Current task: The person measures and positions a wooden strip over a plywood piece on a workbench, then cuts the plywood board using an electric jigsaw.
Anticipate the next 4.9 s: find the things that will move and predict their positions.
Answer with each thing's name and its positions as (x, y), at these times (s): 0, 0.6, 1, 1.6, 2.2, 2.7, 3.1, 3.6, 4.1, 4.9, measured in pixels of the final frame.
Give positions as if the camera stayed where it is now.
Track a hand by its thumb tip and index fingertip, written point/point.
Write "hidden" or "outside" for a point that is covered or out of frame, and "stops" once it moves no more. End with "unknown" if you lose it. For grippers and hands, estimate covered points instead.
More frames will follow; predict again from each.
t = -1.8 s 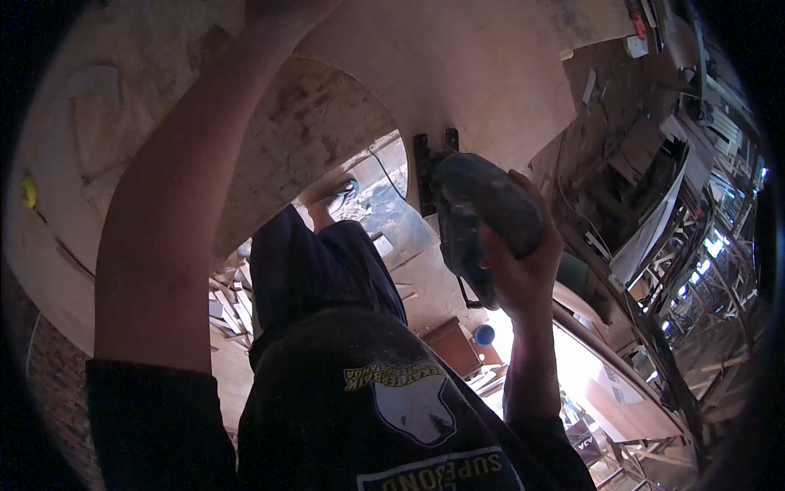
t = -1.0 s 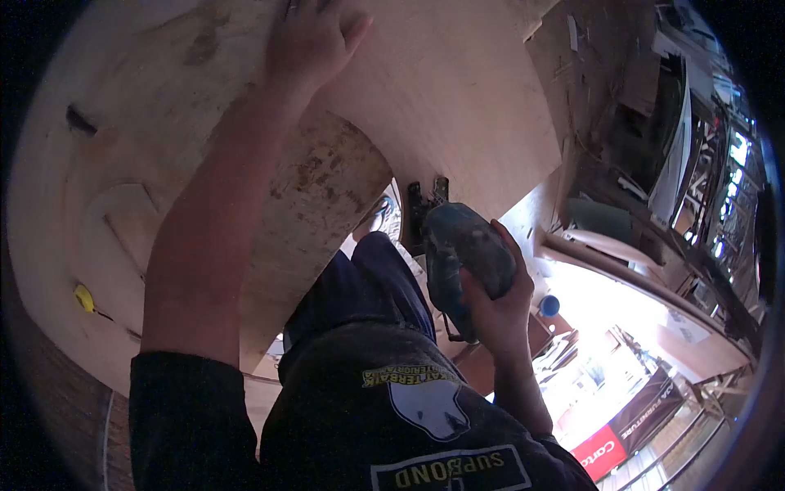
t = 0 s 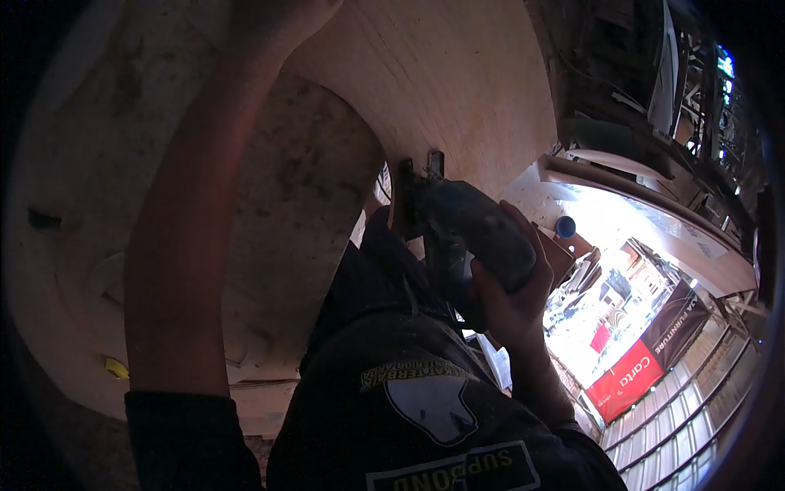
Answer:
teal electric jigsaw: (464, 233) (466, 236) (473, 257) (471, 254) (472, 251) (471, 249) (469, 247) (471, 243) (472, 241) (472, 235)
plywood board with curved edge: (448, 83) (453, 85) (466, 114) (463, 112) stops
left hand: outside outside (380, 4)/outside (382, 3)/outside (381, 4)/outside (387, 3)/outside (387, 5)/outside (388, 2)/outside (391, 3)/outside (396, 5)/outside
right hand: (479, 263)/(504, 204) (479, 265)/(505, 208) (484, 282)/(509, 231) (485, 280)/(508, 229) (489, 278)/(509, 225) (483, 277)/(508, 222) (482, 274)/(507, 219) (484, 270)/(508, 214) (491, 270)/(507, 214) (485, 261)/(510, 202)

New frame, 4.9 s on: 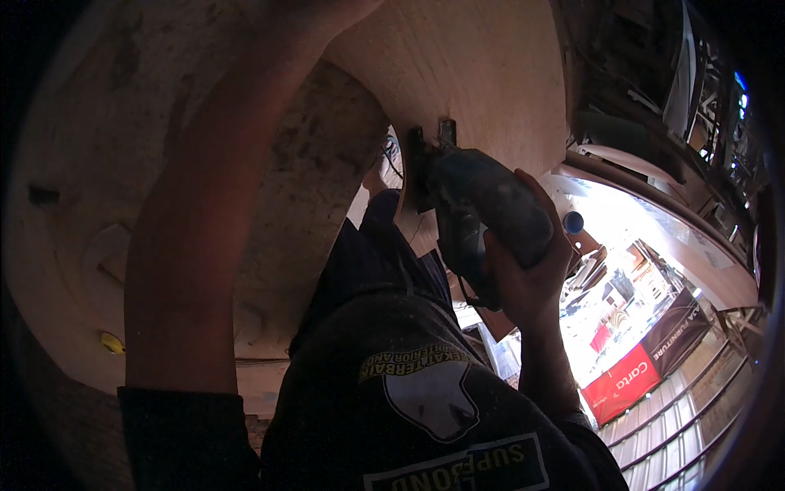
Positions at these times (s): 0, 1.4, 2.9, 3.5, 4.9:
teal electric jigsaw: (476, 206) (478, 200) (466, 221) (466, 216) (467, 202)
plywood board with curved edge: (466, 76) (470, 84) (474, 118) (473, 116) (470, 111)
right hand: (489, 235)/(518, 172) (489, 224)/(516, 159) (482, 255)/(511, 195) (483, 248)/(512, 190) (487, 235)/(516, 172)

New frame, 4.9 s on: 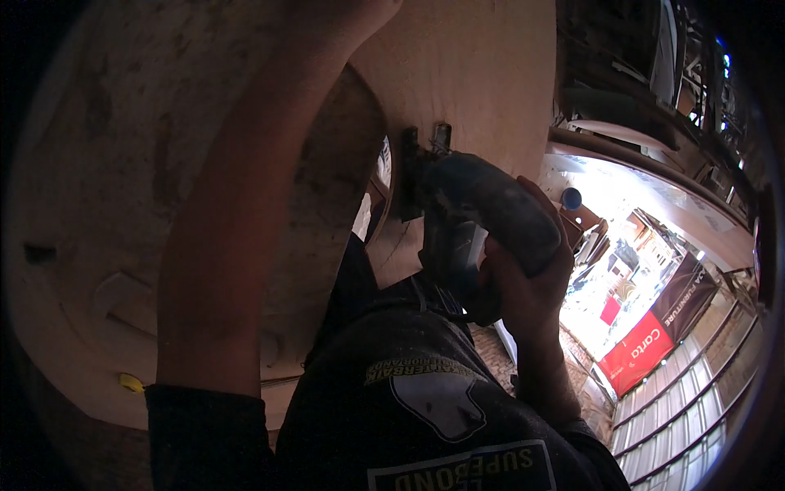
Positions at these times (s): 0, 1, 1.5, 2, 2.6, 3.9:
teal electric jigsaw: (473, 215) (476, 206) (477, 199) (478, 194) (478, 186) (474, 177)
right hand: (496, 246)/(520, 179) (497, 241)/(517, 171) (499, 232)/(522, 160) (502, 228)/(522, 157) (508, 214)/(525, 146) (507, 204)/(521, 131)

